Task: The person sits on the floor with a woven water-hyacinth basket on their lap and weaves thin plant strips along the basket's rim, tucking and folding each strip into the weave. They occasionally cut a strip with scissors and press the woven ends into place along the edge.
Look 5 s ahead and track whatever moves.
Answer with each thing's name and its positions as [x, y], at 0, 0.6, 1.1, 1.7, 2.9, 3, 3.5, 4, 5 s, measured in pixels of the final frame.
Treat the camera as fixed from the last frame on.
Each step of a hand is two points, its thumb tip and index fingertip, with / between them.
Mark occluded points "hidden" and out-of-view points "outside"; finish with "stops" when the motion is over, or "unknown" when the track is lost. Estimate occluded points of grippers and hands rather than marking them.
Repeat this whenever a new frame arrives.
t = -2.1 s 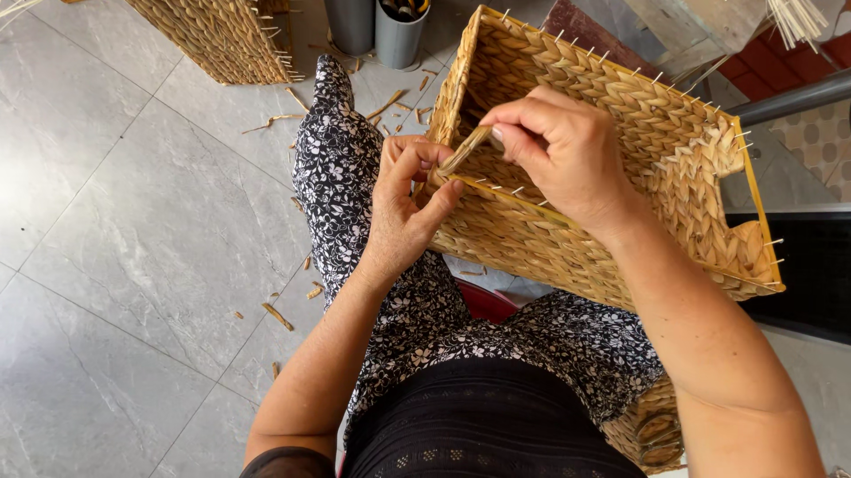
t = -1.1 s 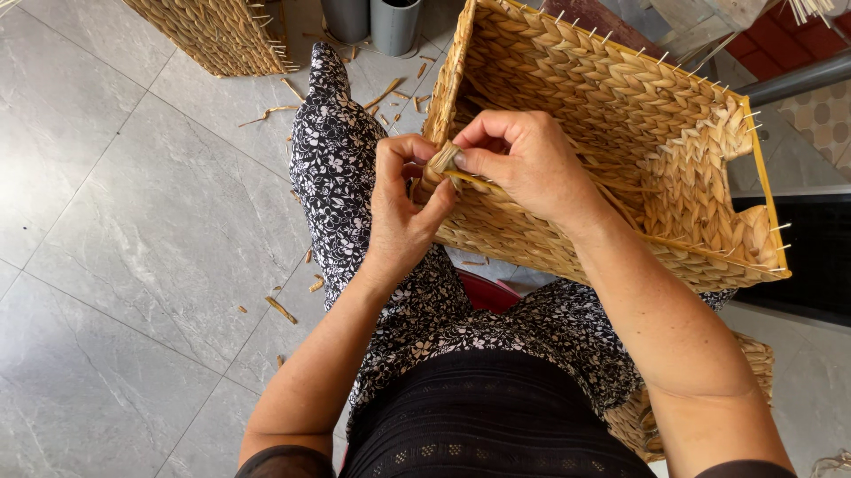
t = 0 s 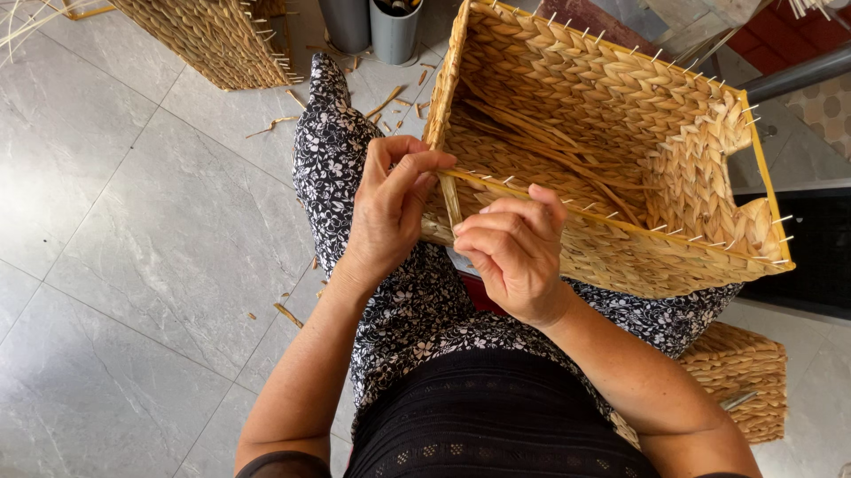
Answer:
short water-hyacinth strip: [451, 200] [464, 141] [452, 154] [453, 155] [448, 186] [454, 186] [453, 191] [462, 162] [458, 155]
left hand: [430, 177]/[445, 158] [451, 162]/[441, 159] [447, 181]/[437, 160] [447, 177]/[432, 151] [454, 153]/[439, 149] [454, 158]/[451, 149] [441, 163]/[460, 160] [454, 173]/[454, 162] [459, 177]/[453, 157]
right hand: [453, 244]/[459, 243] [493, 122]/[467, 115] [463, 143]/[455, 133] [466, 149]/[458, 140] [444, 211]/[444, 213] [452, 226]/[454, 226] [481, 209]/[481, 208] [472, 153]/[480, 153] [470, 142]/[463, 137]

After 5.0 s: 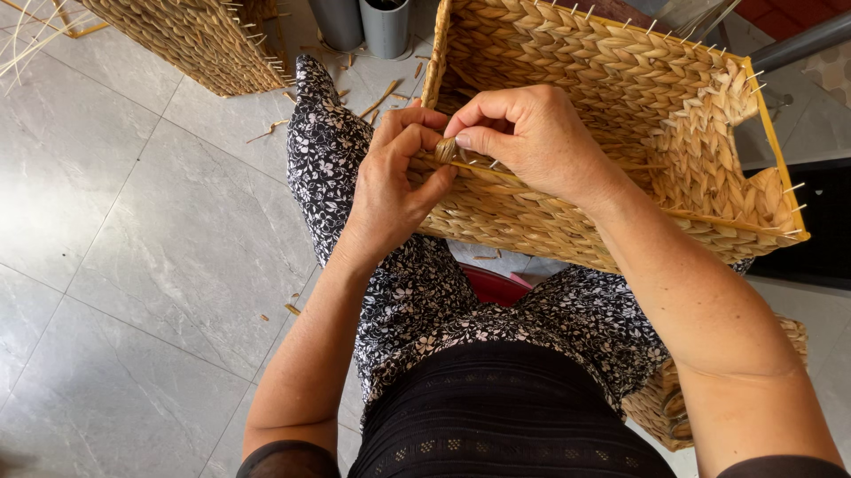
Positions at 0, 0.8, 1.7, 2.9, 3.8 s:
woven basket with yellow rim: [602, 130] [602, 129] [603, 129] [573, 144] [576, 141]
long water-hyacinth strip: hidden hidden hidden [559, 136] [578, 141]
left hand: [448, 172]/[441, 152] [441, 153]/[436, 152] [441, 163]/[455, 150] [440, 196]/[440, 193] [440, 182]/[442, 178]
right hand: [457, 136]/[450, 131] [468, 154]/[464, 147] [470, 180]/[473, 178] [570, 143]/[577, 134] [559, 146]/[572, 132]

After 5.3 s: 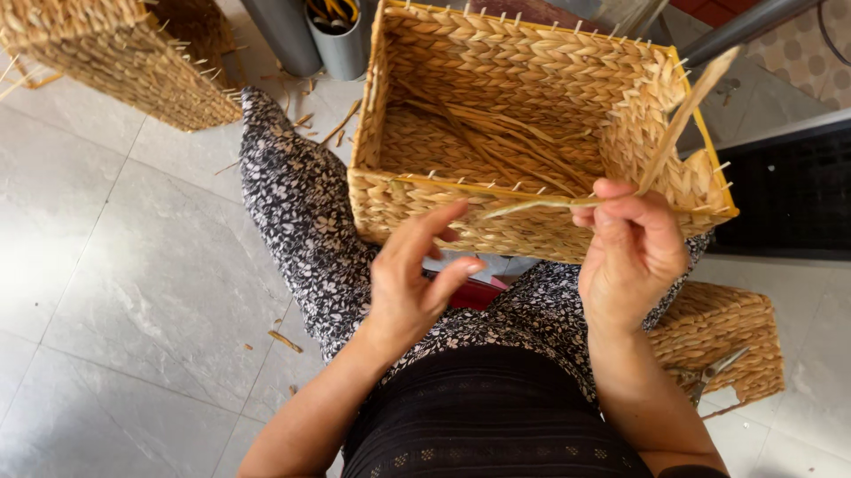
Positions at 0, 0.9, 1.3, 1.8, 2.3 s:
long water-hyacinth strip: [638, 194] [543, 296] [528, 279] [508, 256] [483, 253]
left hand: [478, 264]/[458, 214] [493, 275]/[480, 266] [461, 267]/[443, 257] [381, 183]/[381, 164] [385, 182]/[392, 170]
right hand: [605, 207]/[611, 205] [573, 278]/[573, 246] [492, 251]/[486, 241] [464, 208]/[470, 200] [429, 193]/[438, 187]

